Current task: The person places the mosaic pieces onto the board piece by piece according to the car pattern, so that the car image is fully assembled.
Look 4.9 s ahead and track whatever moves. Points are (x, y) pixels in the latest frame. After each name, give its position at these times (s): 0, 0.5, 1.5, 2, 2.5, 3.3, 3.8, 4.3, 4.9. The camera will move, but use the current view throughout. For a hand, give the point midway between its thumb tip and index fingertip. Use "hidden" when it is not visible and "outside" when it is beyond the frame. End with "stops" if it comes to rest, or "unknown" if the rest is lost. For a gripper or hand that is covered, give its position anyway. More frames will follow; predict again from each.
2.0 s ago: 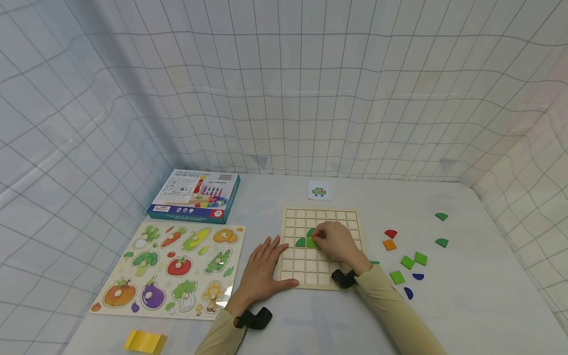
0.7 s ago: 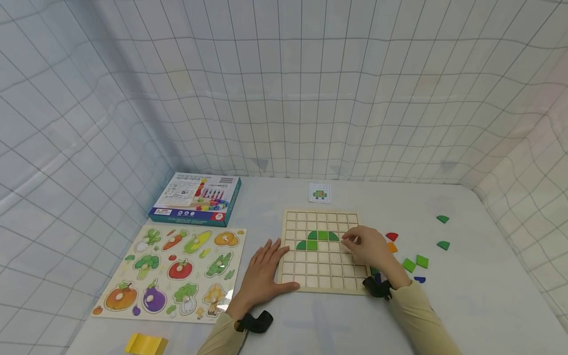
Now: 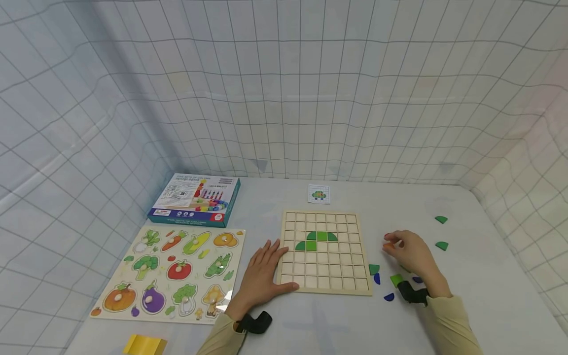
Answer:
orange square tile: (390, 248) (390, 247) (390, 250) (390, 251) (390, 253) (347, 245) (327, 246) (323, 245) (322, 246)
right hand: (375, 244) (378, 250) (379, 252) (379, 253) (378, 255) (338, 247) (317, 246) stops

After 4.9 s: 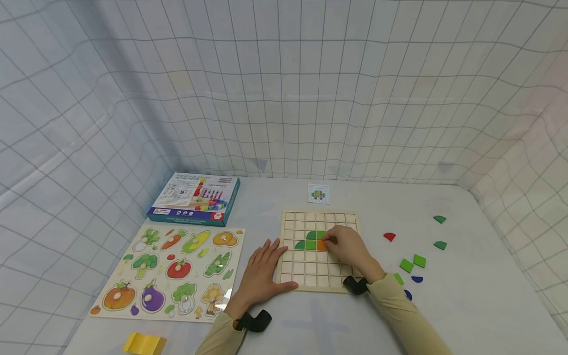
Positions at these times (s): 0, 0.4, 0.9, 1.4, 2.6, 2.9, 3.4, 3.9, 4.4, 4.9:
red quarter-circle tile: (389, 236) (389, 236) (389, 236) (389, 236) (390, 237) (390, 239) (391, 241) (386, 243) (353, 241) (336, 244)
right hand: (315, 242) (313, 244) (313, 245) (318, 250) (378, 239) (377, 241) (379, 245) (373, 246) (341, 244) (325, 244)

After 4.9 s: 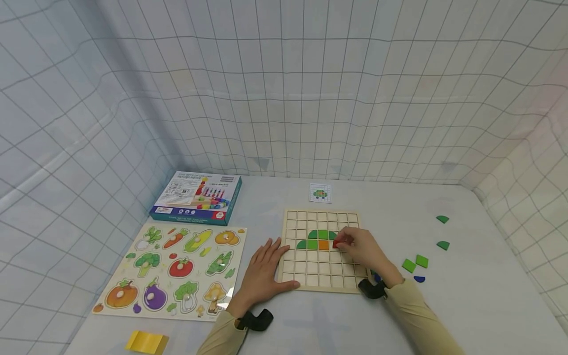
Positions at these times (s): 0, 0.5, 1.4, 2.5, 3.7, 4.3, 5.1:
dark green quarter-circle tile: (443, 245) (443, 245) (443, 245) (443, 245) (442, 248) (443, 248) (433, 253)
right hand: (327, 244) (325, 245) (328, 248) (381, 249) (430, 251) (430, 250) (420, 255)

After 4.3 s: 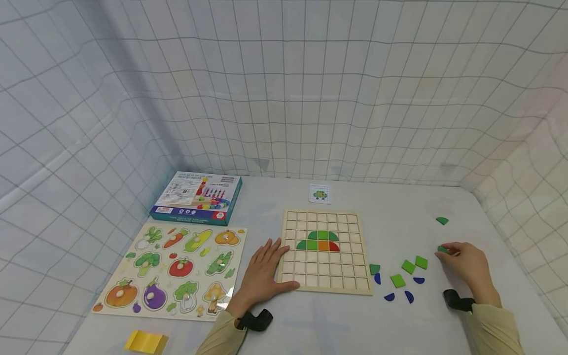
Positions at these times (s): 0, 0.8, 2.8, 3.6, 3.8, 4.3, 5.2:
dark green quarter-circle tile: (443, 249) (432, 254) (344, 247) stops
right hand: (429, 251) (419, 256) (336, 246) (340, 249) (344, 250) (370, 248) (366, 270)

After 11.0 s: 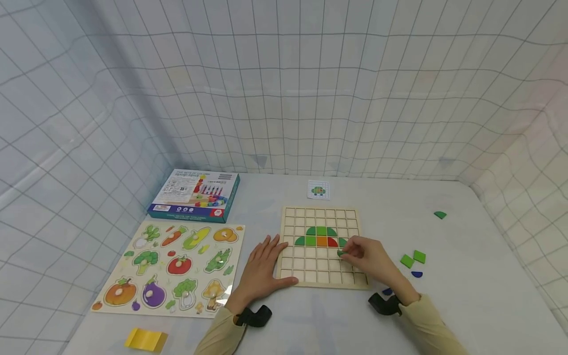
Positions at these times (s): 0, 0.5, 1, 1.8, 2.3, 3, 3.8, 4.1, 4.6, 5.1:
dark green quarter-circle tile: (341, 252) (307, 250) (301, 252) stops
right hand: (333, 256) (298, 249) (291, 249) (291, 251) (291, 252) (317, 253) (387, 254) (393, 262) stops

